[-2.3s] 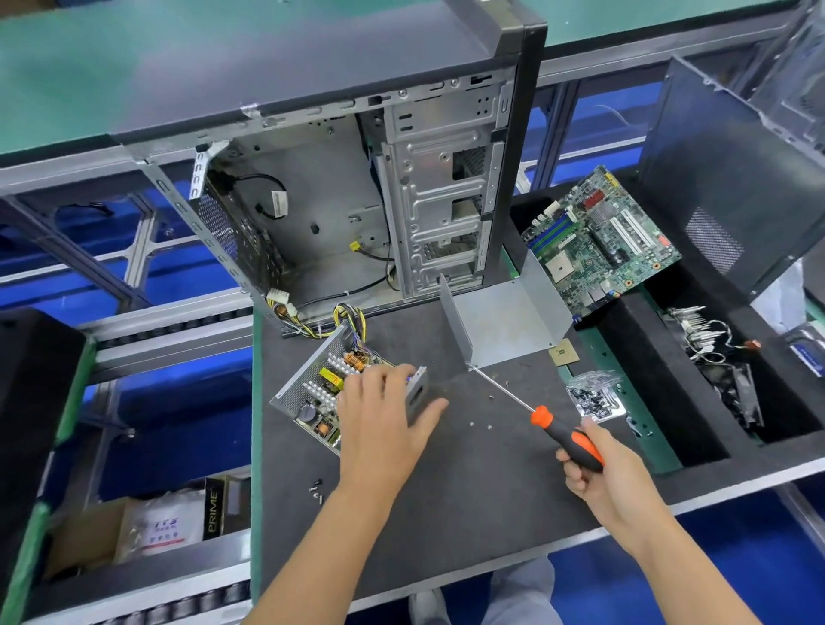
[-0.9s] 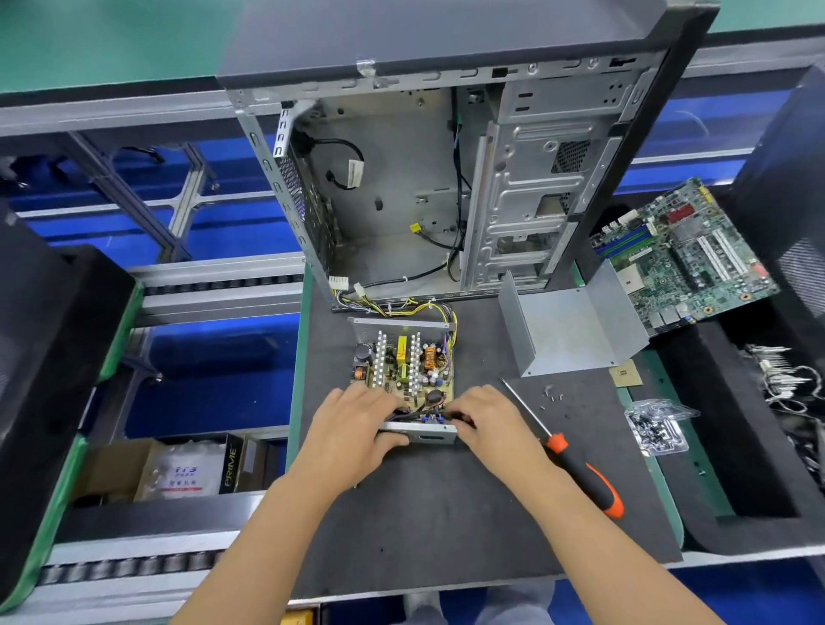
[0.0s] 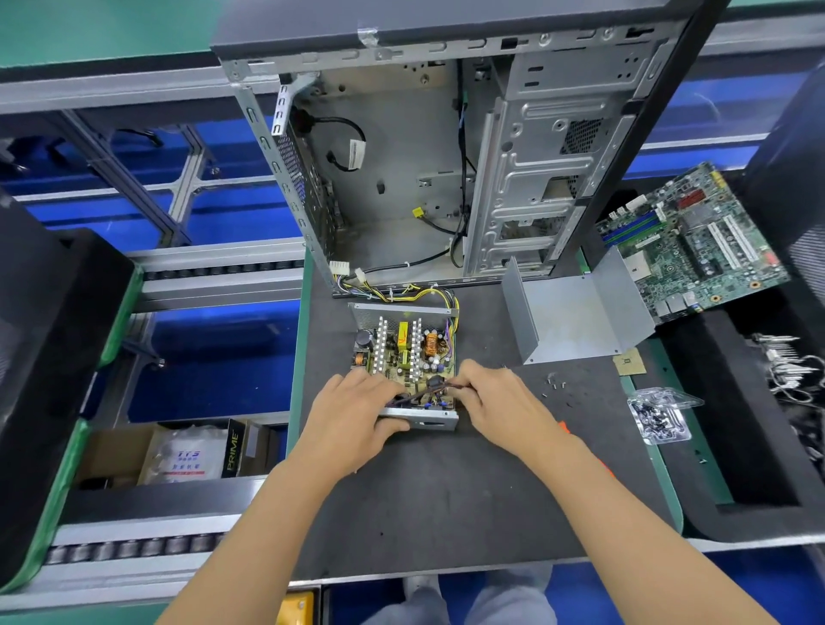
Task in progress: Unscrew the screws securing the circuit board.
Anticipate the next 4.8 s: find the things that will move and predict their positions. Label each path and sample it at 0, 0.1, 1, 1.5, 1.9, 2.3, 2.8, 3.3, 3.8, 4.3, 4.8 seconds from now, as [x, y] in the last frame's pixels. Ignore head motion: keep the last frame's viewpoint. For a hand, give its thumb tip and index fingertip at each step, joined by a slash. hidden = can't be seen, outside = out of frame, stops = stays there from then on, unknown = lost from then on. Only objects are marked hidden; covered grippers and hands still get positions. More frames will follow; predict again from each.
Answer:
orange and black screwdriver: [563, 428] [563, 428] [563, 428] [563, 428] [563, 428] [563, 428] [567, 430] [543, 368] [520, 363] [511, 359] [507, 362]
small black cooling fan: [410, 402] [410, 402] [383, 389] [450, 296] [572, 296] stops
left hand: [410, 417]/[405, 385] [413, 424]/[405, 385] [360, 369]/[358, 387] [358, 331]/[366, 319] [375, 367]/[375, 362] [384, 370]/[375, 378] [388, 368]/[381, 392] [407, 382]/[406, 384] [438, 385]/[445, 380] [442, 383]/[440, 382] [455, 381]/[471, 387]
right hand: [455, 387]/[461, 388] [458, 386]/[464, 388] [374, 397]/[373, 378] [486, 303]/[488, 297] [585, 298]/[592, 299] [598, 330]/[638, 309] [567, 451]/[586, 444] [564, 374]/[590, 364] [539, 341]/[554, 340] [527, 338]/[544, 342] [522, 340]/[540, 345]

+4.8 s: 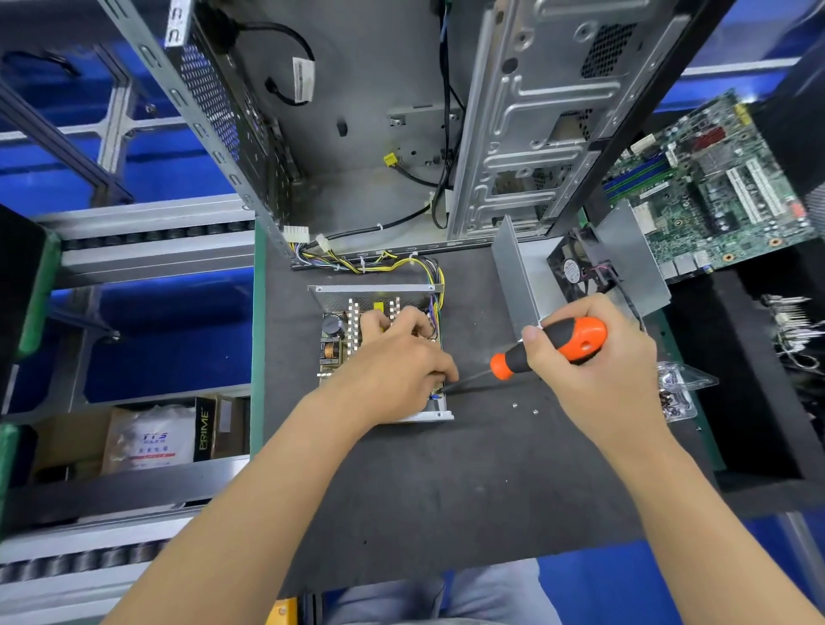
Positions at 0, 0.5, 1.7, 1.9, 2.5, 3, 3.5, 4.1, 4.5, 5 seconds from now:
orange and black screwdriver: [512, 362] [511, 359] [481, 364] [474, 384] [460, 352] [467, 336] [500, 364] [507, 366] [512, 368] [559, 352]
left hand: [444, 368]/[461, 373] [451, 376]/[448, 377] [454, 375]/[467, 366] [459, 404]/[489, 358] [478, 380]/[477, 360] [486, 384]/[496, 350] [427, 328]/[444, 325] [420, 324]/[441, 332] [422, 326]/[443, 334] [442, 360]/[449, 359]
right hand: [528, 330]/[549, 335] [526, 329]/[547, 334] [449, 375]/[469, 343] [463, 406]/[457, 381] [449, 340]/[485, 314] [459, 344]/[469, 313] [492, 334]/[505, 314] [496, 327]/[528, 304] [493, 355]/[530, 312] [563, 320]/[587, 321]

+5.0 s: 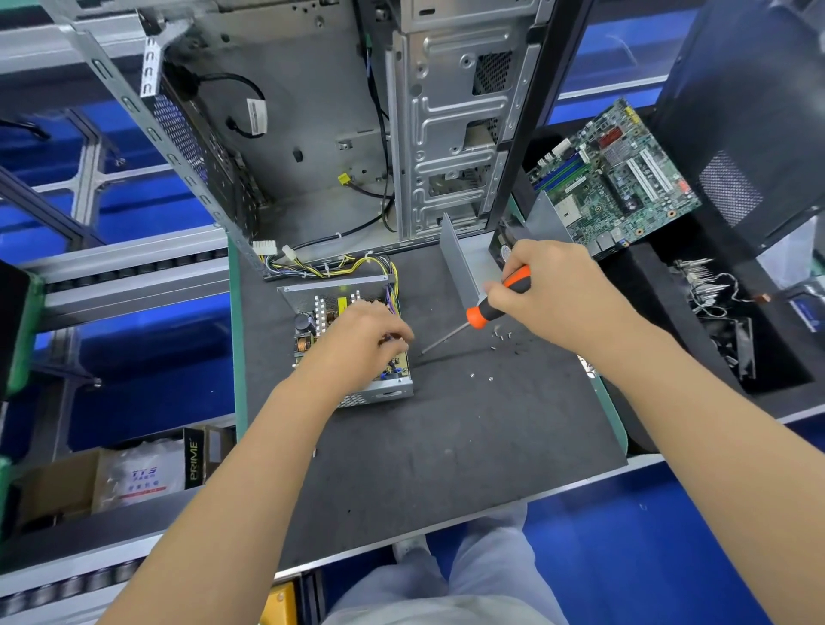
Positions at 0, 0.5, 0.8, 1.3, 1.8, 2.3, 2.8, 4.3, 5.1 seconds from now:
orange and black screwdriver: [486, 311] [500, 301] [510, 290] [515, 279] [475, 270] [310, 335] [286, 350] [231, 349] [254, 355]
open power supply with circuit board: [351, 339] [353, 338] [351, 340] [351, 340] [351, 340] [347, 345] [348, 353] [344, 371] [337, 364]
left hand: [400, 339]/[407, 339] [409, 368]/[404, 354] [421, 345]/[422, 351] [428, 318]/[436, 323] [306, 281]/[294, 260] [289, 395]/[292, 386] [297, 390]/[298, 381] [294, 393]/[295, 389] [266, 369]/[264, 345]
right hand: [488, 286]/[507, 284] [511, 271]/[530, 275] [522, 255]/[544, 268] [532, 246]/[551, 264] [491, 239]/[507, 251] [296, 315]/[322, 300] [269, 334]/[292, 312] [201, 358]/[214, 317] [214, 336]/[235, 298]

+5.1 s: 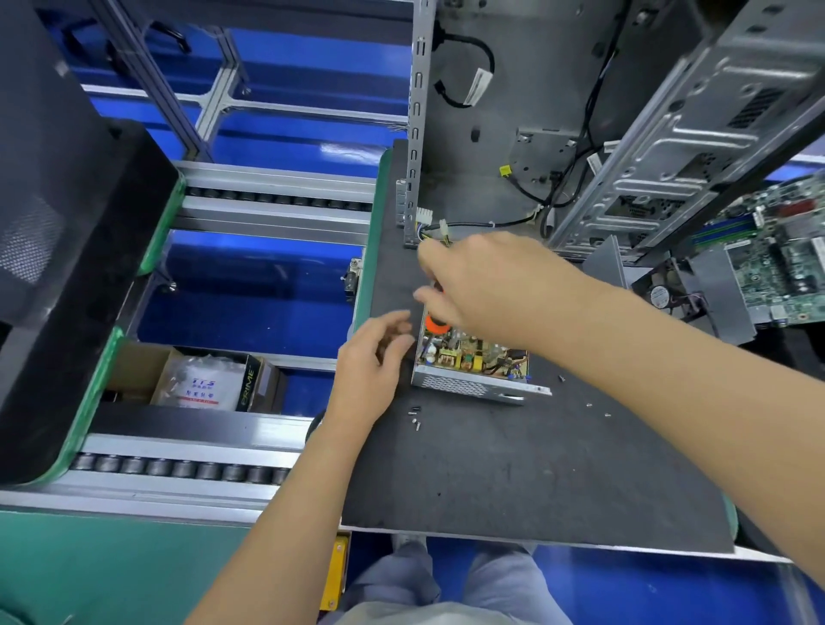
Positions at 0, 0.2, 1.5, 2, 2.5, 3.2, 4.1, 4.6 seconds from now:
orange and black screwdriver: [437, 321] [439, 319] [438, 324] [435, 321] [432, 321] [453, 330] [472, 321] [494, 311]
left hand: [404, 334]/[409, 310] [436, 335]/[440, 308] [458, 329]/[453, 305] [445, 329]/[444, 320] [452, 325]/[446, 292] [437, 321]/[447, 318] [407, 362]/[417, 348] [413, 356]/[413, 355]
right hand: [411, 290]/[435, 260] [403, 282]/[436, 258] [421, 289]/[437, 255] [418, 288]/[439, 264] [436, 298]/[439, 275] [427, 292]/[458, 261] [474, 301]/[492, 292] [506, 286]/[521, 284]

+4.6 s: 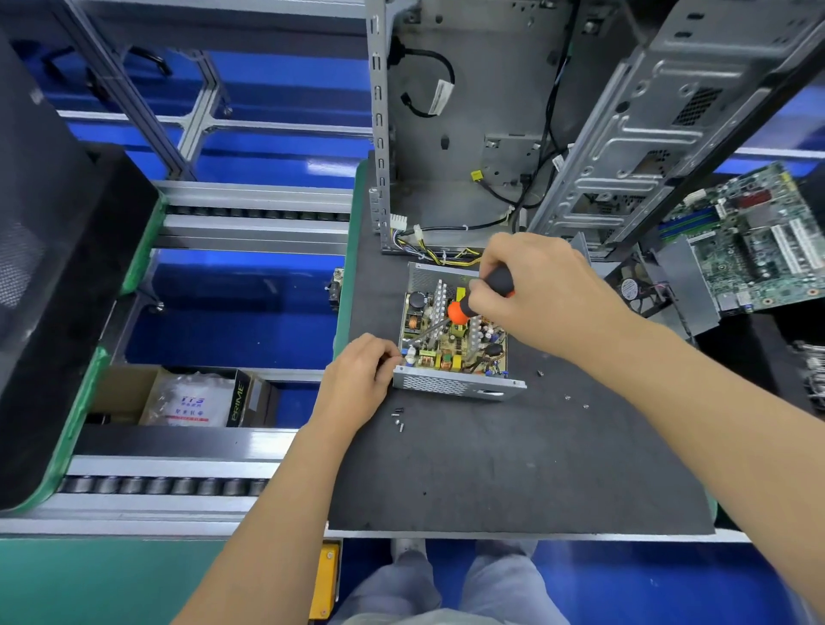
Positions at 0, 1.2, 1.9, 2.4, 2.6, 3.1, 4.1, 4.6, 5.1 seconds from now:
orange and black screwdriver: [463, 308] [434, 240] [428, 251] [414, 254] [416, 254] [420, 252] [420, 252] [429, 235] [416, 249]
left hand: [394, 359]/[394, 358] [419, 320]/[399, 296] [424, 319]/[397, 280] [426, 317]/[393, 275] [406, 291]/[386, 258] [443, 264]/[425, 222] [449, 257]/[434, 242] [446, 258]/[447, 233] [440, 267]/[427, 234]
right hand: [472, 284]/[487, 281] [428, 223]/[450, 209] [417, 237]/[436, 220] [399, 226]/[410, 208] [388, 237]/[421, 203] [409, 231]/[419, 211] [413, 231]/[432, 211] [402, 240]/[421, 206] [411, 234]/[409, 210]

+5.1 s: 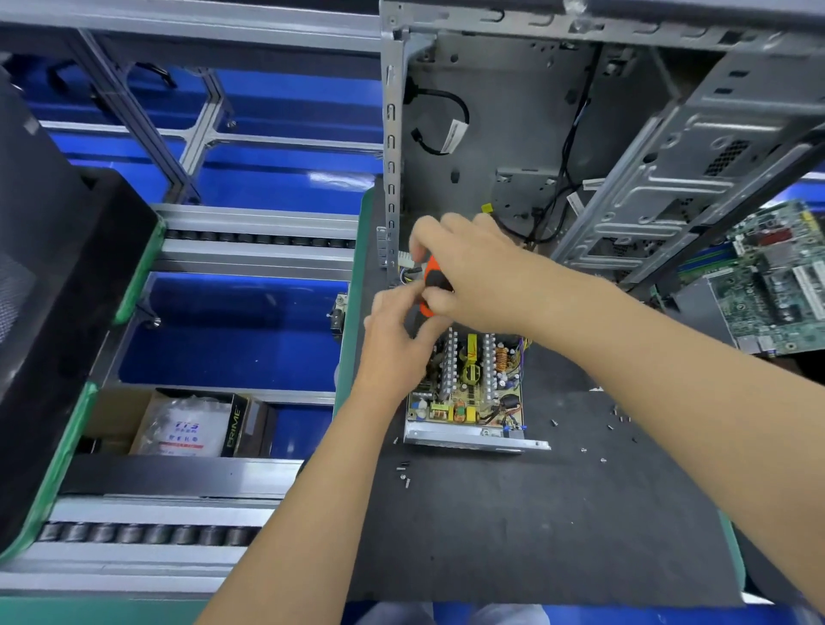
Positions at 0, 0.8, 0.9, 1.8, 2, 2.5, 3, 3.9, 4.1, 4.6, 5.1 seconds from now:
left hand: [452, 316]/[440, 281] [381, 364]/[386, 352] [385, 369]/[388, 356] [384, 373]/[388, 360] [384, 374]/[388, 361] [384, 374]/[388, 360] [389, 364]/[389, 361] [387, 363]/[389, 362] [388, 362]/[389, 361] [388, 363]/[389, 362] [402, 359]/[391, 361]
right hand: [424, 286]/[422, 259] [427, 280]/[434, 268] [417, 281]/[438, 261] [433, 292]/[431, 264] [414, 281]/[465, 259] [407, 283]/[423, 255] [417, 273]/[451, 261] [421, 271]/[435, 250] [407, 303]/[429, 272] [421, 276]/[440, 255] [412, 272]/[456, 251]

